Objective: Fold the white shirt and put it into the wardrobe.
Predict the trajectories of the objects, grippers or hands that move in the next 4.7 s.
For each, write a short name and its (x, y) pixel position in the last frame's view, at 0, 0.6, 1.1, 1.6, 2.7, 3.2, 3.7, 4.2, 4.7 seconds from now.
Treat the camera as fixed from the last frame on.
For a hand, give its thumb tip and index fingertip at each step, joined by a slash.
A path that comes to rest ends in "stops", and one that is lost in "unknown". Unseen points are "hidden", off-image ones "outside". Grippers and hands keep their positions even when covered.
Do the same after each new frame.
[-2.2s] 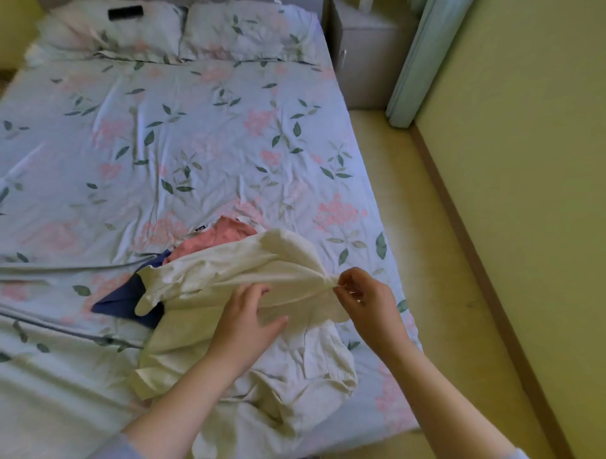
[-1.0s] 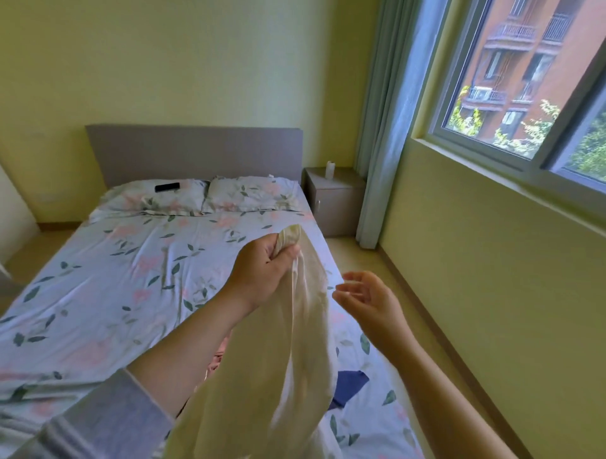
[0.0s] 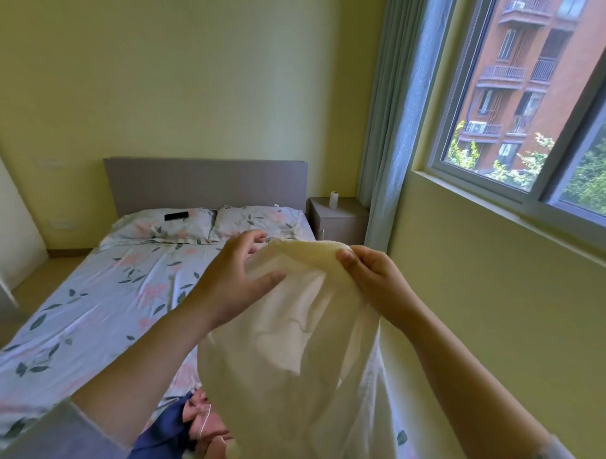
white button-up shirt: (298, 364) (309, 363) (323, 364) (338, 428) outside outside outside (247, 431) (233, 447)
left hand: (286, 270)/(269, 230) (317, 235)/(310, 234) (273, 233)/(257, 238) (217, 285)/(204, 306) outside outside (144, 376)/(135, 342) (207, 381)/(193, 368) outside
right hand: (338, 246)/(339, 269) (352, 302)/(349, 285) (413, 280)/(422, 295) (408, 324)/(403, 323) outside/(527, 448) outside (337, 361)/(335, 336) (288, 379)/(306, 352) (240, 435)/(249, 416)

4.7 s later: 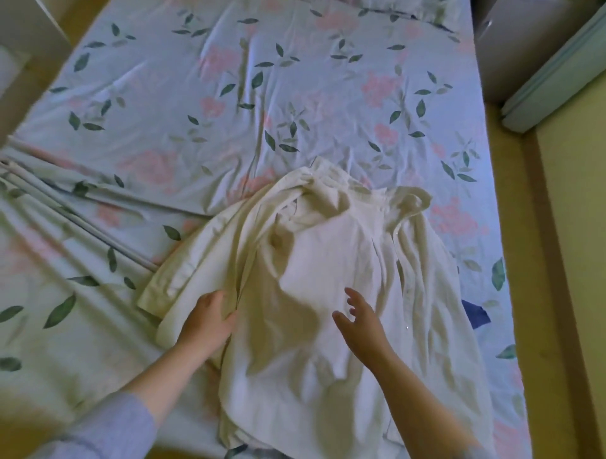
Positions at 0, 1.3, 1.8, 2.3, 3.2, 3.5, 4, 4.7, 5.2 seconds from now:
white button-up shirt: (322, 317) (287, 291) (277, 299) (273, 298) (328, 298) (317, 301) (299, 313) (315, 316) (317, 307)
left hand: (235, 309)/(224, 291) (136, 310)/(138, 323) (144, 326)/(149, 330) (143, 329)/(150, 321) (217, 339)/(200, 315) (192, 345)/(188, 344) (164, 382)/(167, 371) (163, 391)/(164, 390) (182, 370)/(181, 359)
right hand: (335, 310)/(346, 286) (212, 292)/(225, 294) (220, 318)/(226, 314) (238, 249)/(231, 248) (277, 327)/(295, 294) (273, 337)/(289, 300) (257, 379)/(290, 321) (330, 381)/(329, 395) (318, 346)/(331, 340)

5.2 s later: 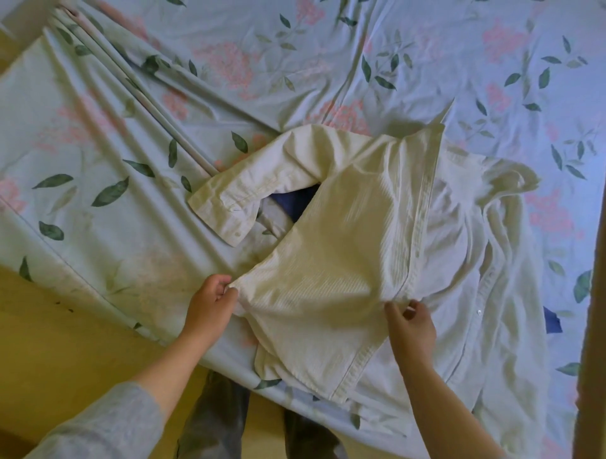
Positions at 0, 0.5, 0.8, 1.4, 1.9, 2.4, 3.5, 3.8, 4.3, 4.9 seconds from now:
white button-up shirt: (398, 260) (397, 256) (401, 251) (411, 245) (412, 244) (410, 244) (411, 237) (411, 253) (417, 269) (411, 272)
left hand: (234, 286)/(232, 275) (286, 235)/(280, 230) (309, 219)/(304, 225) (346, 174)/(334, 199) (346, 177)/(344, 185) (341, 191)/(336, 195) (339, 187)/(334, 194) (335, 183)/(326, 194) (323, 213)/(315, 224) (280, 298)/(259, 300)
right hand: (388, 302)/(401, 300) (431, 206)/(425, 218) (459, 242)/(451, 249) (476, 223)/(466, 232) (481, 208)/(473, 216) (475, 185)/(462, 203) (459, 187)/(443, 201) (463, 228)/(448, 236) (434, 298)/(425, 301) (366, 356)/(367, 351)

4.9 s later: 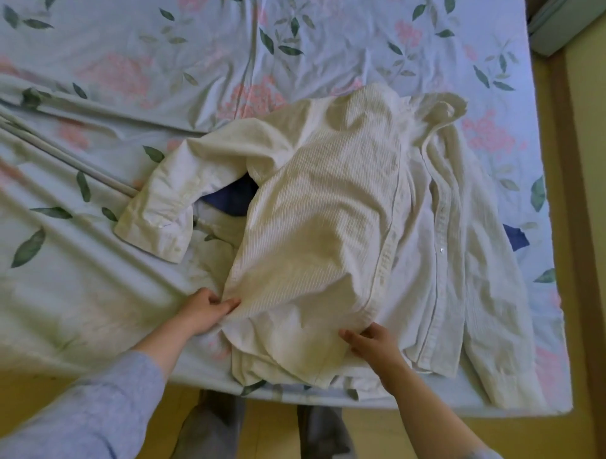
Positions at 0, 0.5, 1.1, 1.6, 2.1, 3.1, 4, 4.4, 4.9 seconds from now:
white button-up shirt: (360, 232) (359, 232) (356, 233) (353, 245) (355, 237) (352, 246) (352, 246) (353, 244) (348, 242)
left hand: (241, 299)/(221, 309) (207, 308)/(206, 315) (200, 321)/(200, 325) (191, 333)/(186, 335) (203, 333)/(199, 336) (320, 322)/(319, 321) (452, 273)/(428, 266) (448, 298)/(446, 309) (426, 272)/(412, 279)
right hand: (340, 329)/(342, 323) (337, 365)/(339, 348) (330, 383)/(338, 361) (380, 429)/(376, 434) (339, 359)/(345, 375) (444, 369)/(438, 354) (519, 290)/(521, 280) (535, 289)/(536, 303) (482, 334)/(474, 329)

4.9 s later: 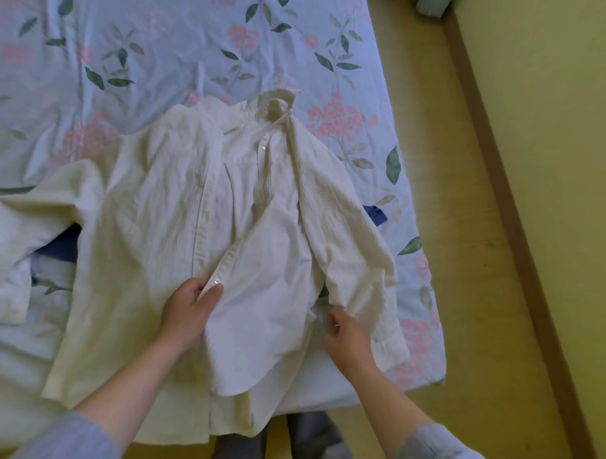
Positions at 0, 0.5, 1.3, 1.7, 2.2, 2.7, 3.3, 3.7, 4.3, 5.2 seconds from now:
white button-up shirt: (204, 260) (206, 259) (220, 265) (222, 263) (222, 262) (223, 266) (222, 268) (222, 268) (241, 250) (233, 243)
left hand: (226, 283)/(221, 292) (224, 310)/(225, 317) (205, 351)/(209, 349) (237, 375)/(236, 378) (240, 375)/(239, 376) (250, 391)/(250, 400) (259, 323)/(251, 312) (267, 245)/(256, 238) (258, 182)/(258, 193) (236, 187)/(228, 185)
right hand: (328, 325)/(323, 321) (349, 342)/(348, 353) (386, 387)/(384, 376) (363, 386)/(364, 365) (350, 370)/(367, 370) (388, 392)/(387, 402) (393, 328)/(400, 313) (378, 252)/(392, 241) (403, 166)/(407, 185) (362, 217)/(371, 215)

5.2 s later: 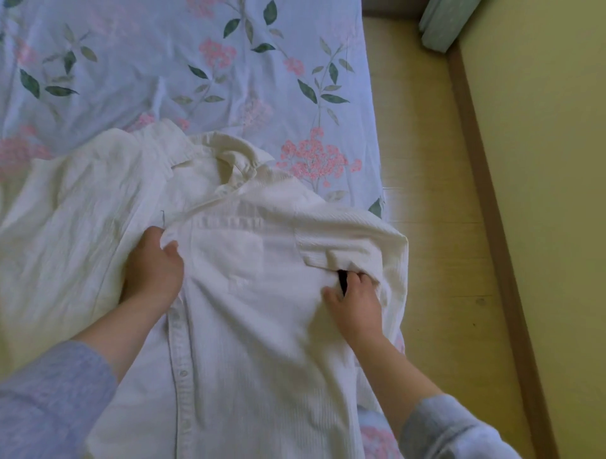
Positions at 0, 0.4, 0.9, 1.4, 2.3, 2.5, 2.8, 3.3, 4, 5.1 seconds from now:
white button-up shirt: (170, 298) (167, 303) (163, 310) (149, 323) (141, 323) (142, 322) (133, 347) (138, 337) (182, 309) (149, 320)
left hand: (171, 239)/(163, 234) (162, 239)/(158, 242) (183, 266)/(177, 275) (202, 408)/(204, 409) (177, 457)/(175, 442) outside/(154, 455) (187, 437)/(159, 439) (272, 323)/(270, 316) (325, 323)/(311, 261) (141, 263)/(123, 247)
right hand: (328, 286)/(341, 281) (326, 303)/(335, 295) (329, 336)/(339, 352) (332, 393)/(357, 431) (338, 444)/outside (340, 451)/outside (345, 431)/(360, 442) (387, 309)/(416, 305) (431, 239)/(434, 268) (253, 237)/(257, 228)

